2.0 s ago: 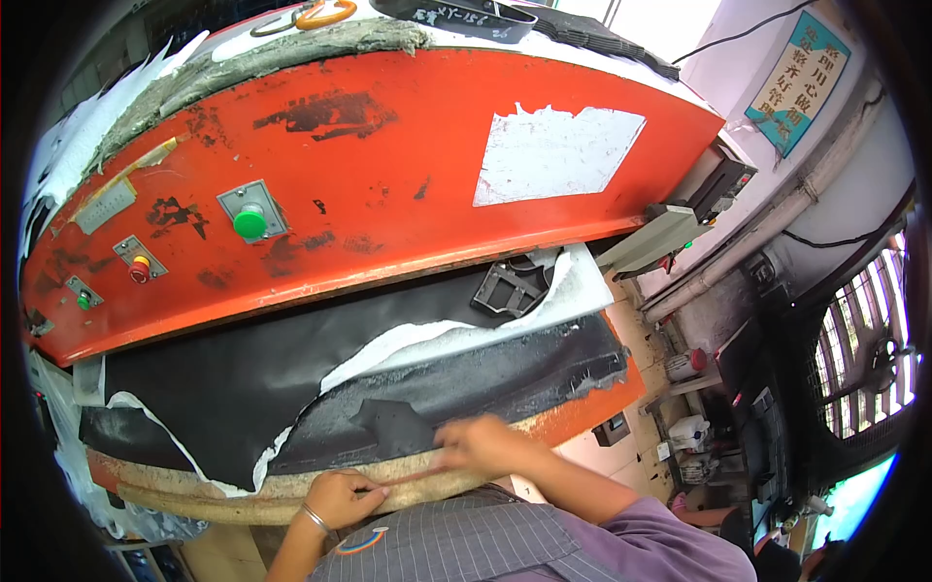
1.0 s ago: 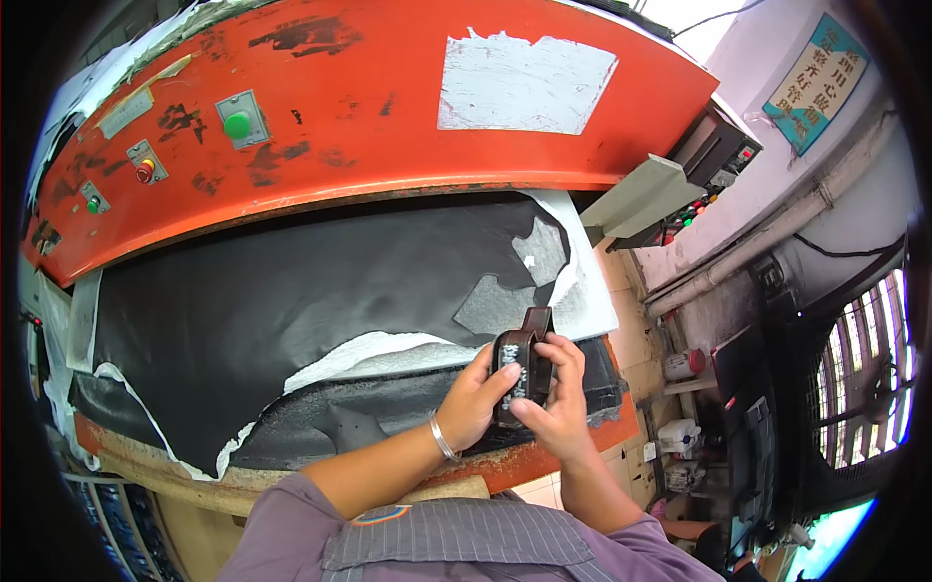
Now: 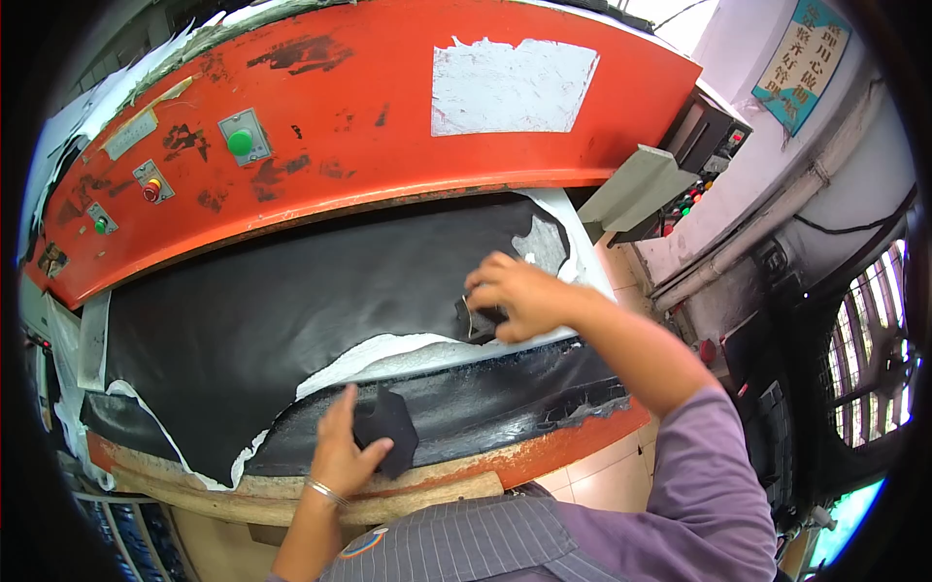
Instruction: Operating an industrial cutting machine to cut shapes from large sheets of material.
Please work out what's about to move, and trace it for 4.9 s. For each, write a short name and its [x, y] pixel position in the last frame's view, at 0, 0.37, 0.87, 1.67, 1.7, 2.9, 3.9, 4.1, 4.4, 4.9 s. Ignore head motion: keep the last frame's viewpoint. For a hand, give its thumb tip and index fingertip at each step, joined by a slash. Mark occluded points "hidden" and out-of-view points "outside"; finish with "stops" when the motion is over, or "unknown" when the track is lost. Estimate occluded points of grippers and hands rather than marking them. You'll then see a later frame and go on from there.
metal cutting die: [482, 317] [472, 262] [481, 253] [493, 253] [498, 250] [478, 240] [478, 240] [478, 240] [478, 240] [537, 320]
left hand: [384, 439]/[352, 388] [426, 349]/[400, 302] [464, 300]/[439, 250] [456, 304]/[433, 254] [453, 304]/[430, 254] [219, 306]/[204, 287] [347, 476]/[342, 464] [350, 472]/[345, 466] [361, 501]/[355, 502] [458, 327]/[467, 322]
right hand: [501, 333]/[473, 311] [484, 283]/[461, 279] [494, 291]/[523, 243] [492, 289]/[514, 251] [490, 289]/[513, 250] [470, 292]/[493, 255] [397, 488]/[396, 453] [405, 482]/[400, 456] [426, 420]/[437, 386] [516, 334]/[512, 301]

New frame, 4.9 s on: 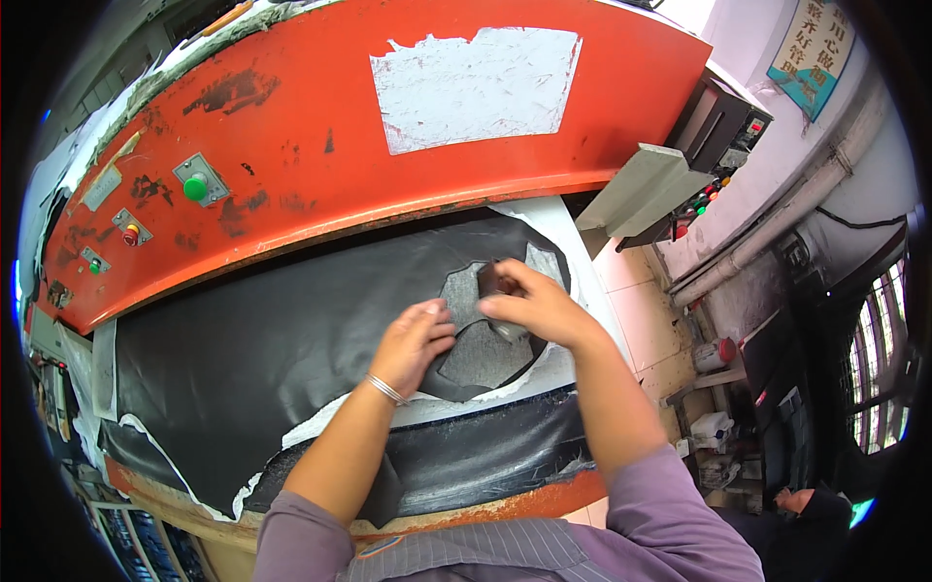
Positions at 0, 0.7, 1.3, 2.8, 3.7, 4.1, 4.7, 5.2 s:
metal cutting die: [499, 298] [477, 368] [419, 340] [401, 326] [404, 327] [400, 326] [402, 323] [429, 339]
cut leather piece with pale backing: hidden [370, 481] [354, 494] stops
left hand: [433, 306]/[448, 304] [352, 469]/[329, 431] [386, 409]/[379, 379] [393, 388]/[352, 318] [401, 387]/[351, 326] [373, 384]/[350, 325] [381, 379]/[357, 321] [228, 371]/[206, 344]
right hand: [483, 312]/[487, 283] [461, 420]/[465, 370] [406, 321]/[402, 320] [444, 351]/[444, 288] [444, 337]/[444, 281] [443, 336]/[444, 276] [448, 331]/[448, 274] [399, 365]/[408, 312]

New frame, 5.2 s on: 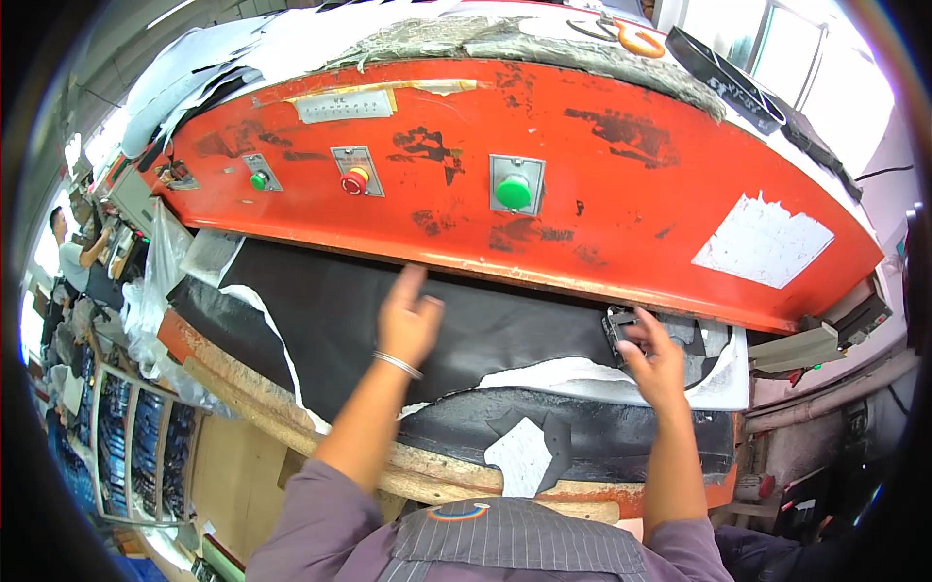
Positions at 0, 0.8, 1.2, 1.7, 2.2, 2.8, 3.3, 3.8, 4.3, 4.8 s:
metal cutting die: [623, 332] [623, 332] [623, 332] [630, 387] [627, 498] [672, 471] [628, 365] [618, 351] [612, 352] [618, 360]
left hand: [427, 299]/[410, 266] [430, 452]/[434, 437] [454, 489]/[453, 476] [559, 434]/[564, 426] [620, 483]/[635, 454] [548, 500]/[549, 486] [598, 424]/[575, 362] [605, 400]/[581, 351] [604, 397]/[578, 352] [452, 331]/[417, 296]
right hand: [621, 341]/[641, 302] [499, 484]/[524, 463] [505, 506]/[526, 481] [603, 377]/[631, 367] [620, 512]/[631, 501] [678, 466]/[686, 462] [615, 409]/[613, 404] [631, 376]/[650, 343] [629, 367]/[644, 336] [648, 380]/[668, 360]

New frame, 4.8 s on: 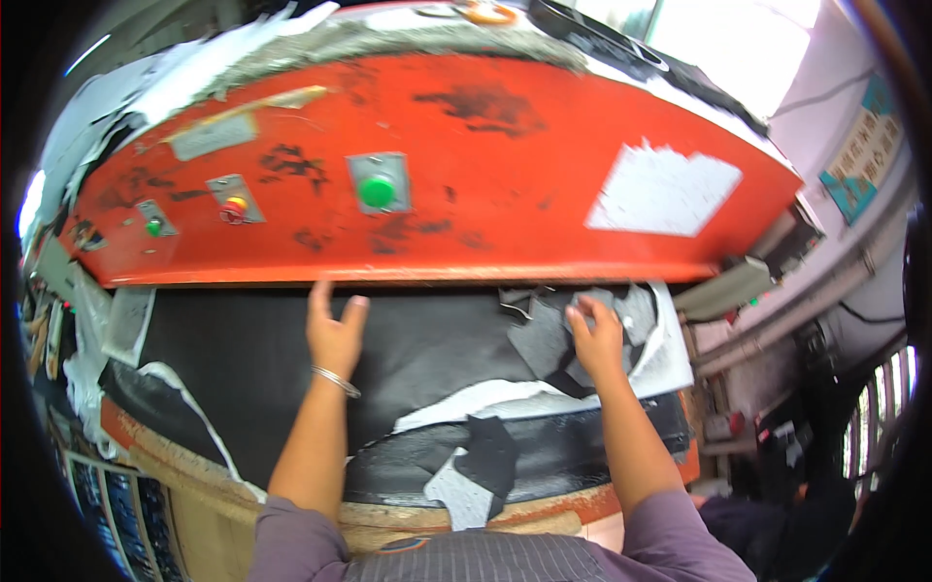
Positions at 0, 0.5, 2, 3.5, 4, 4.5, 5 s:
metal cutting die: [521, 300] hidden [541, 365] [473, 390] [466, 393] [470, 387] hidden
left hand: [358, 302]/[322, 277] [174, 281]/[171, 265] [496, 466]/[490, 439] [464, 447]/[425, 378] [448, 444]/[410, 382] [466, 440]/[423, 381] [113, 348]/[98, 350]
right hand: [554, 314]/[571, 293] [386, 264]/[413, 244] [528, 357]/[535, 338] [502, 414]/[509, 385] [501, 416]/[502, 382] [504, 408]/[508, 381] [426, 441]/[458, 396]

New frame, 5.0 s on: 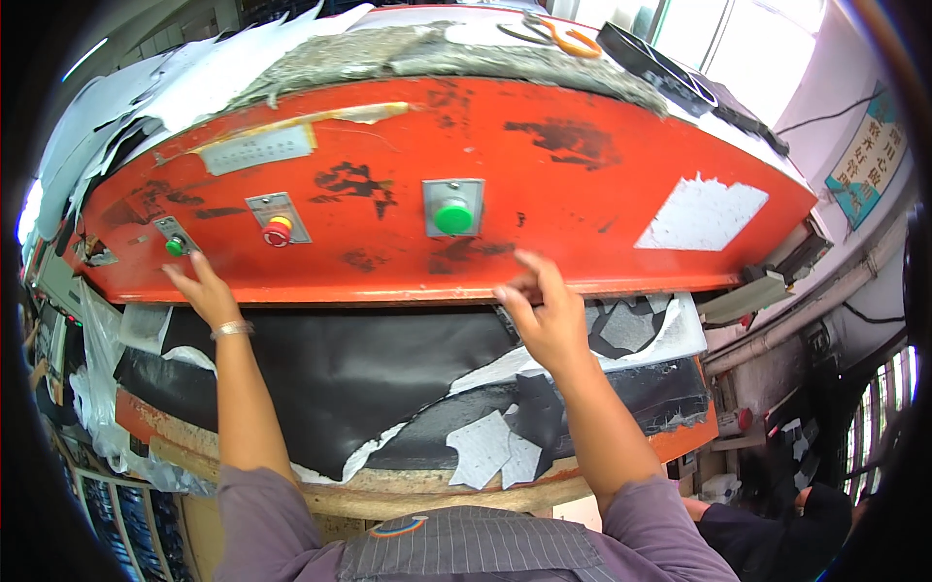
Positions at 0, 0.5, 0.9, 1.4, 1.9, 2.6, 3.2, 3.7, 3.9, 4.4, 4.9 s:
metal cutting die: hidden hidden hidden [529, 349] [552, 480] [531, 364] [512, 335] [507, 329] [504, 327] hidden hidden
cut leather piece with pale backing: hidden hidden hidden hidden hidden [550, 548] [532, 538] stops
left hand: [199, 252]/[171, 263] [314, 393]/[304, 384] [430, 494]/[423, 496] [454, 442]/[463, 439] [533, 451]/[550, 434] [560, 537]/[560, 493] [511, 382]/[474, 340] [508, 374]/[472, 333] [507, 373]/[468, 331] [200, 340]/[165, 341] [378, 535]/[377, 526]
right hand: [496, 294]/[518, 262] [438, 469]/[464, 436] [441, 512]/[466, 487] [484, 377]/[522, 366] [551, 523]/[560, 495] [548, 394]/[541, 392] [536, 360]/[553, 324] [536, 341]/[548, 323] [536, 339]/[547, 320] [497, 394]/[527, 359] [460, 573]/[472, 545]

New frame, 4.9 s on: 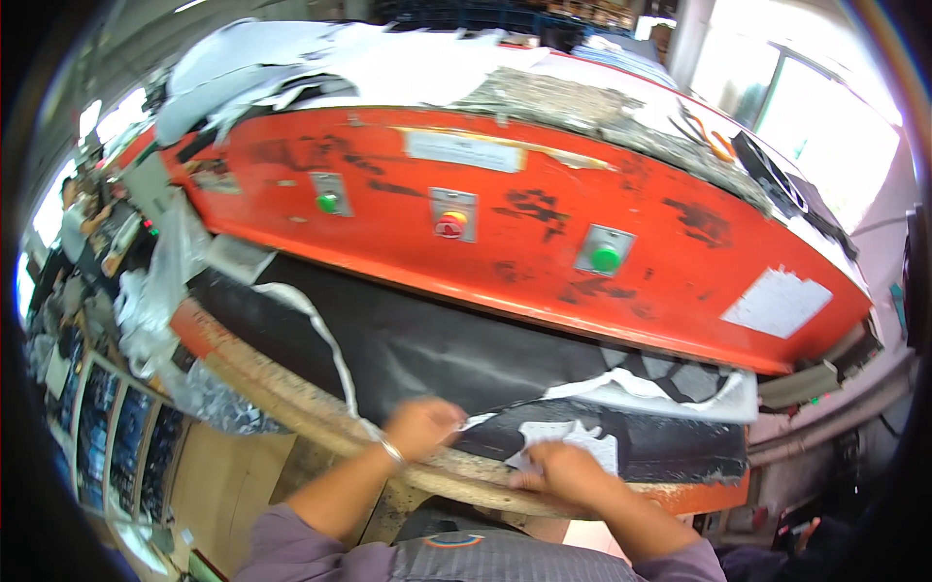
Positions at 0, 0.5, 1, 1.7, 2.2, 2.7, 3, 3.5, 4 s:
metal cutting die: hidden hidden [599, 317] [581, 461] [541, 478] [555, 384] [546, 372] [546, 364] [544, 365]
cut leather piece with pale backing: hidden hidden hidden [572, 455] [533, 476] [471, 449] stops
left hand: [456, 419]/[456, 414] [512, 500]/[507, 491] [561, 450]/[562, 446] [580, 504]/[557, 420] [541, 492]/[540, 447] [461, 450]/[448, 426] [537, 409]/[508, 351] [536, 410]/[516, 346] [523, 412]/[519, 340]
right hand: [516, 478]/[535, 454] [525, 516]/[528, 494] [592, 339]/[602, 339] [606, 474]/[551, 468] [546, 519]/[534, 480] [581, 397]/[573, 370] [571, 369]/[551, 348] [558, 400]/[581, 359] [560, 399]/[580, 362]

